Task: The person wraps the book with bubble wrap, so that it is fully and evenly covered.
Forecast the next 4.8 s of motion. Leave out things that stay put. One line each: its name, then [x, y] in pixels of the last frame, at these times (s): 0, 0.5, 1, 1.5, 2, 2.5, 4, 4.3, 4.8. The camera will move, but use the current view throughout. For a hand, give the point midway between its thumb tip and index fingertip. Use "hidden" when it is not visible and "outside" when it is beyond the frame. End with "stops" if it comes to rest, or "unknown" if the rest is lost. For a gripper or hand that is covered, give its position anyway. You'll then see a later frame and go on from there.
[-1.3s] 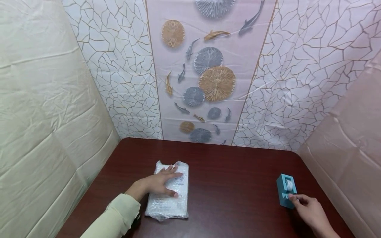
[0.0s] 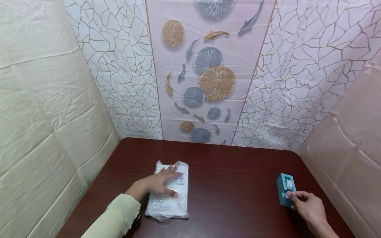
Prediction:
piece of clear tape: [290, 191] [293, 190] [292, 192] [293, 195] [295, 197] stops
right hand: [293, 192] [296, 192] [295, 192] [296, 195] [298, 198] [297, 200] stops

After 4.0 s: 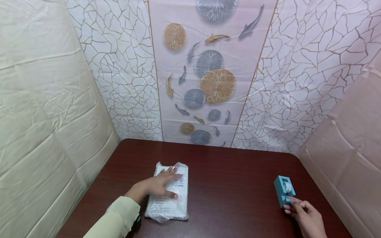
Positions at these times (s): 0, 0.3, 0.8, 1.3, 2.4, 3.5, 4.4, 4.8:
piece of clear tape: [291, 199] [290, 199] [292, 200] [292, 200] [293, 198] [268, 187] [243, 182] [229, 180]
right hand: [295, 201] [295, 202] [294, 203] [295, 205] [295, 198] [271, 193] [247, 188] [234, 187]

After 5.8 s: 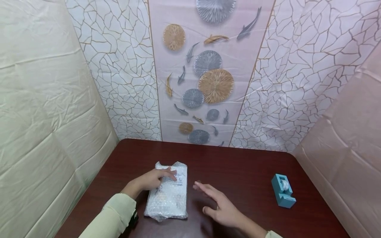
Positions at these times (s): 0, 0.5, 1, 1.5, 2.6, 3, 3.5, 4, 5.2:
piece of clear tape: [196, 186] [184, 189] [173, 190] [168, 189] [160, 190] [159, 188] [159, 188] [161, 189] [166, 187]
right hand: [203, 194] [190, 195] [180, 197] [174, 197] [164, 199] [162, 196] [162, 196] [162, 196] [171, 191]

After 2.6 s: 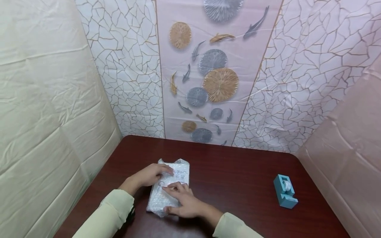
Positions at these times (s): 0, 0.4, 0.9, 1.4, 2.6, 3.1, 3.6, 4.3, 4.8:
right hand: [167, 196] [165, 193] [165, 192] [165, 193] [173, 188] [174, 189] [175, 190] stops

